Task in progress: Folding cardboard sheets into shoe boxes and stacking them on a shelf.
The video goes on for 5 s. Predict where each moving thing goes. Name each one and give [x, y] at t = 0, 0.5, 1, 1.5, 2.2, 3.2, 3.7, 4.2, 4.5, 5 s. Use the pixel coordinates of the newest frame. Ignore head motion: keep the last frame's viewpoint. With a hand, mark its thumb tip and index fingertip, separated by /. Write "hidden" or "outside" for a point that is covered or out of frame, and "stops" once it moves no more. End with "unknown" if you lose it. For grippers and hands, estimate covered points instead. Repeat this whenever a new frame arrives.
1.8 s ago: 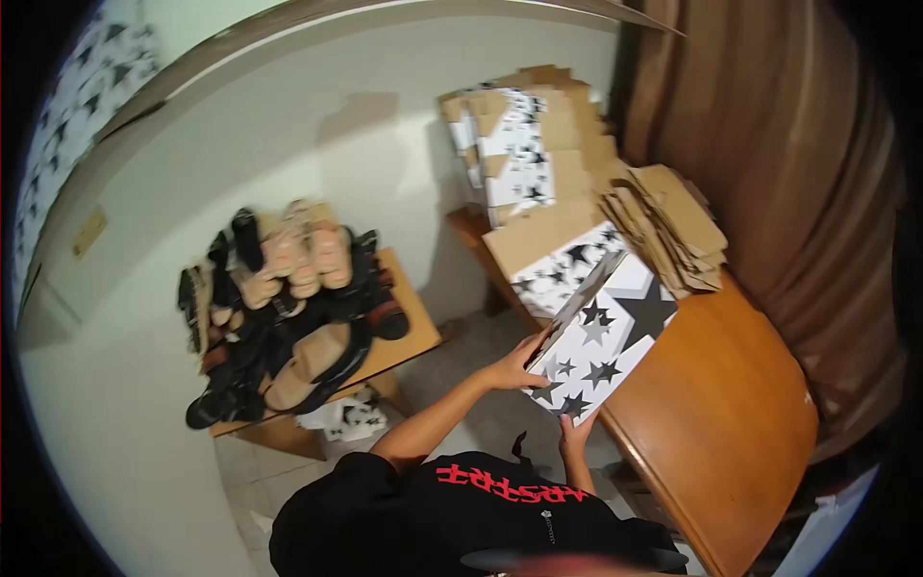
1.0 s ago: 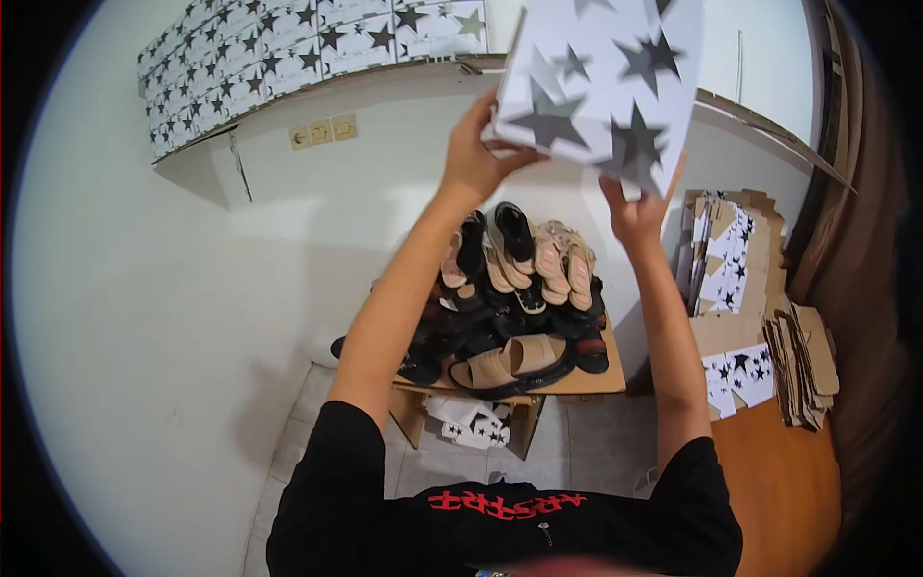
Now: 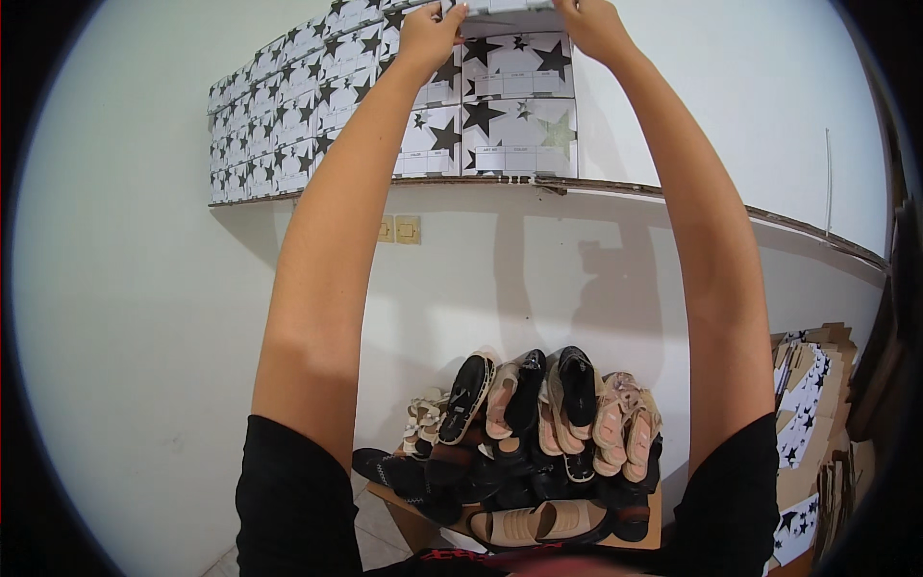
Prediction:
star-patterned cardboard shoe box blank: [795, 527] [795, 527] [795, 527] [795, 527] [795, 527] [767, 509] [770, 507] [795, 504] [832, 497] hidden
left hand: [466, 9]/[456, 17] [503, 53]/[468, 25] [514, 71]/[479, 32] [671, 179]/[663, 143] unknown
right hand: outside [557, 18]/outside [549, 24]/[568, 5] [686, 196]/[693, 189] unknown

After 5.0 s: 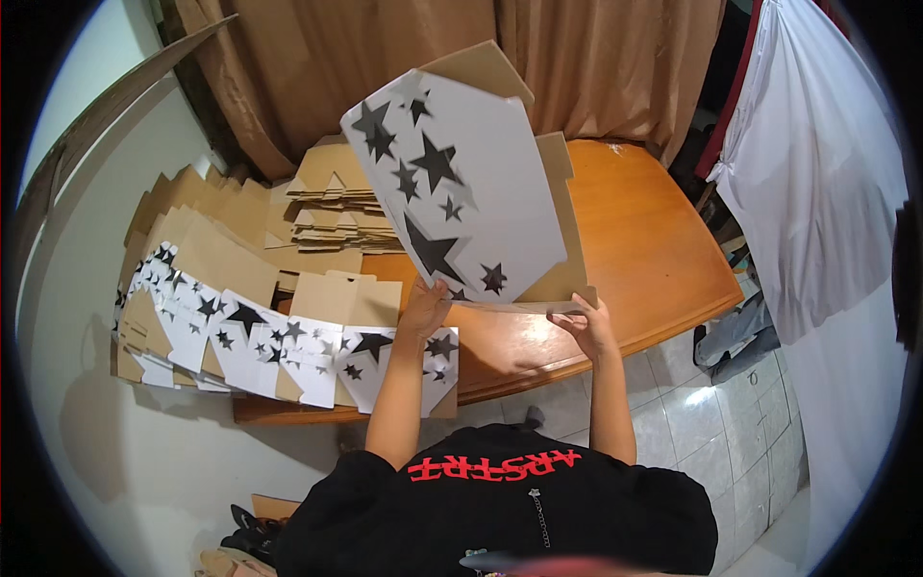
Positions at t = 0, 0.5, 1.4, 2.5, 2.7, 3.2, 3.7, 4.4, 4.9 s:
star-patterned cardboard shoe box blank: [469, 195] [533, 234] [558, 263] [569, 281] [570, 279] [575, 283] [552, 277] stops
left hand: [440, 282]/[442, 258] [522, 251]/[535, 234] [498, 259]/[466, 255] [497, 286]/[490, 295] [502, 288]/[486, 289] [515, 290]/[515, 269] [500, 280]/[510, 264] [541, 303]/[497, 263] [540, 308]/[516, 255]
right hand: [573, 295]/[568, 287] [608, 271]/[599, 266] [638, 242]/[640, 239] [656, 239]/[670, 217] [635, 248]/[638, 252] [645, 285]/[657, 270] [625, 272]/[623, 257] [618, 262]/[626, 226] [609, 273]/[614, 254]

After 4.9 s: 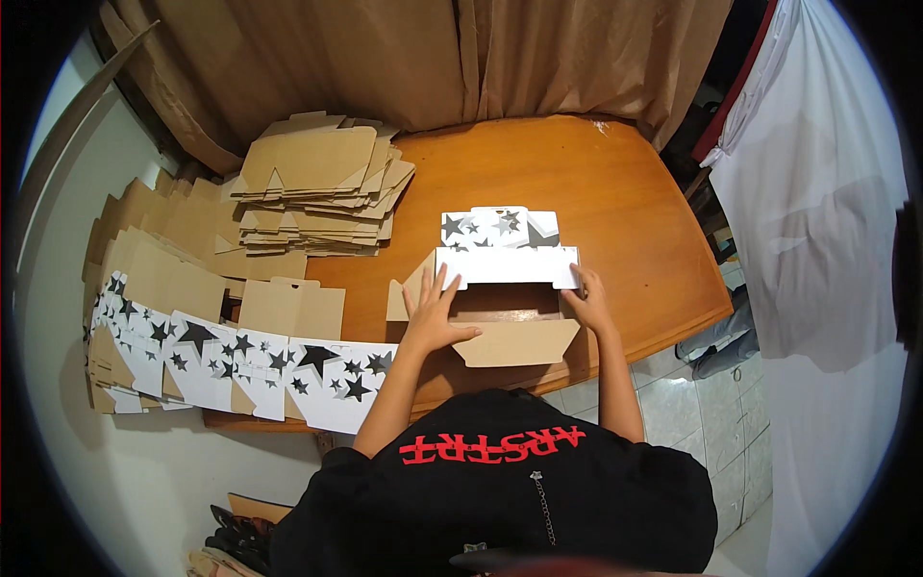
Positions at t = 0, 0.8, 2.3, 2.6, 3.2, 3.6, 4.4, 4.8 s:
left hand: [477, 337]/[452, 274] [504, 342]/[489, 284] [483, 315]/[477, 299] [489, 322]/[480, 298] [490, 314]/[488, 301] [489, 302]/[486, 288] [485, 321]/[461, 283] [449, 332]/[437, 307]
right hand: [568, 292]/[575, 268] [560, 282]/[579, 255] [531, 285]/[571, 262] [535, 285]/[575, 263] [576, 263]/[571, 258] [537, 284]/[565, 259] [533, 287]/[555, 250] [481, 280]/[505, 243]

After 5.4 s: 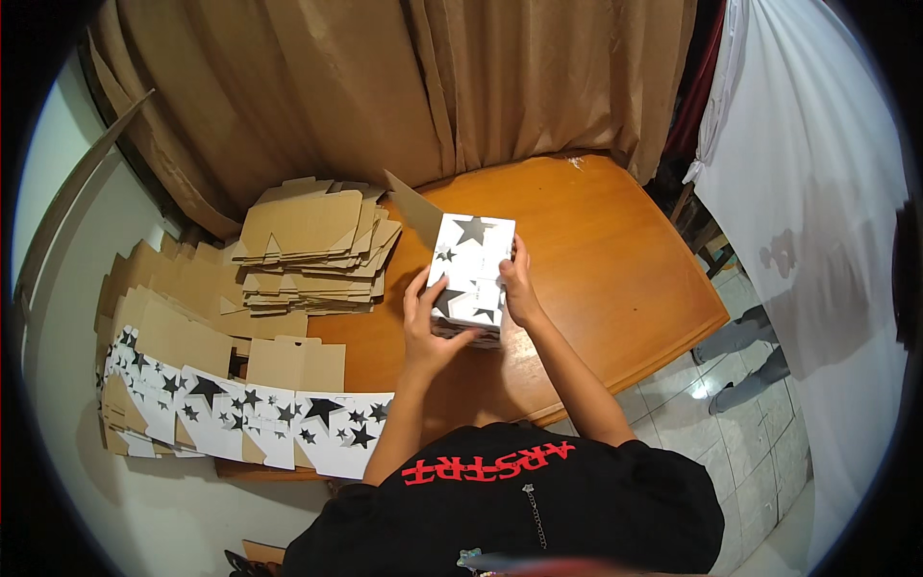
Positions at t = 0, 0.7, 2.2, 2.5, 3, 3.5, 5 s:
star-patterned cardboard shoe box blank: [469, 274] [477, 308] [474, 320] stops
left hand: [475, 329]/[441, 284] [484, 352]/[484, 327] [480, 374]/[469, 358] [475, 378]/[473, 361] [465, 365]/[465, 352] [466, 355]/[461, 340] [465, 350]/[463, 344]
right hand: [487, 267]/[509, 238] [550, 308]/[550, 302] [529, 338]/[529, 326] [509, 342]/[518, 321] [511, 340]/[519, 323] [487, 351]/[491, 333] [480, 352]/[482, 340]

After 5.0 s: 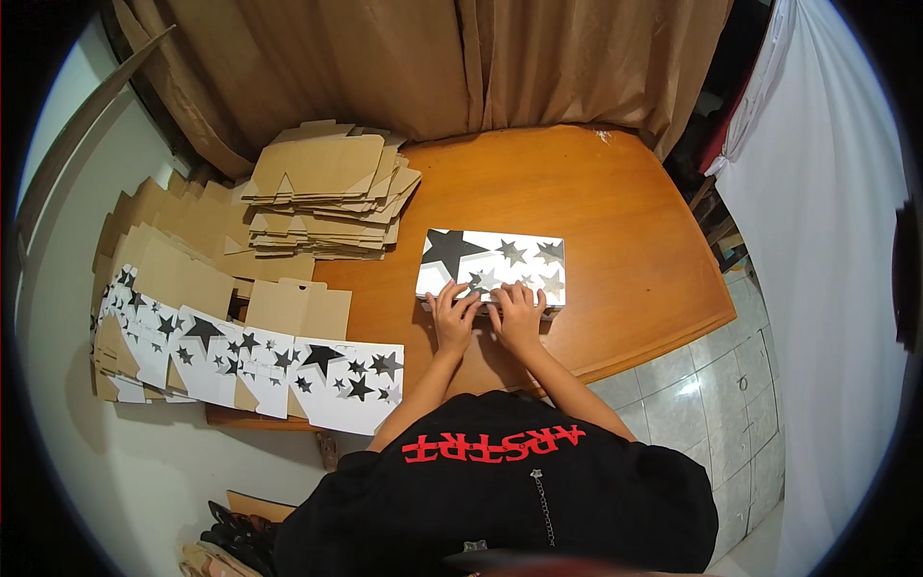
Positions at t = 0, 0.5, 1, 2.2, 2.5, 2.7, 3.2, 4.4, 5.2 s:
star-patterned cardboard shoe box blank: [492, 270] [467, 274] [456, 298] hidden hidden hidden hidden hidden hidden
left hand: [477, 305]/[476, 298] [432, 299]/[425, 286] [469, 357]/[442, 348] unknown
right hand: [492, 309]/[496, 296] [470, 341]/[473, 317] [513, 334]/[519, 314] unknown

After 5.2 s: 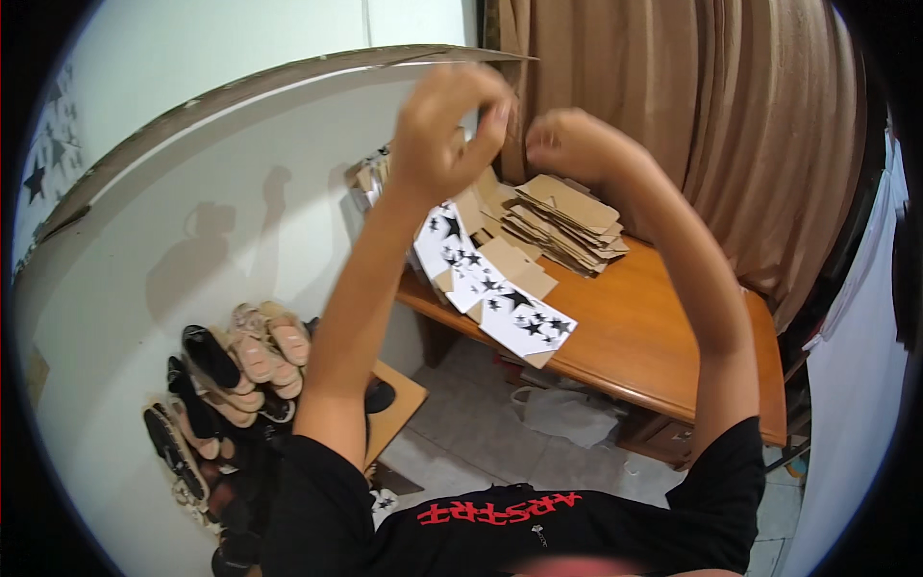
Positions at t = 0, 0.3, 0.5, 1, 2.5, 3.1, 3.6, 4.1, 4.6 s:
star-patterned cardboard shoe box blank: [508, 303] [508, 303] [508, 303] [512, 297] [650, 305] [662, 299] [660, 302] [656, 309] [650, 308]
left hand: [490, 112]/[498, 112] [510, 303]/[506, 299] [513, 347]/[506, 351] [503, 334]/[505, 337] [623, 286]/[621, 282] [640, 266]/[638, 269] [638, 258]/[635, 262] [633, 277]/[629, 263] [646, 293]/[650, 285]
right hand: [532, 160]/[533, 153] [568, 315]/[570, 312] [549, 356]/[555, 349] [520, 348]/[531, 326] [646, 338]/[652, 338] [711, 296]/[732, 280] [708, 281]/[701, 278] [697, 291]/[698, 286] [695, 296]/[694, 285]

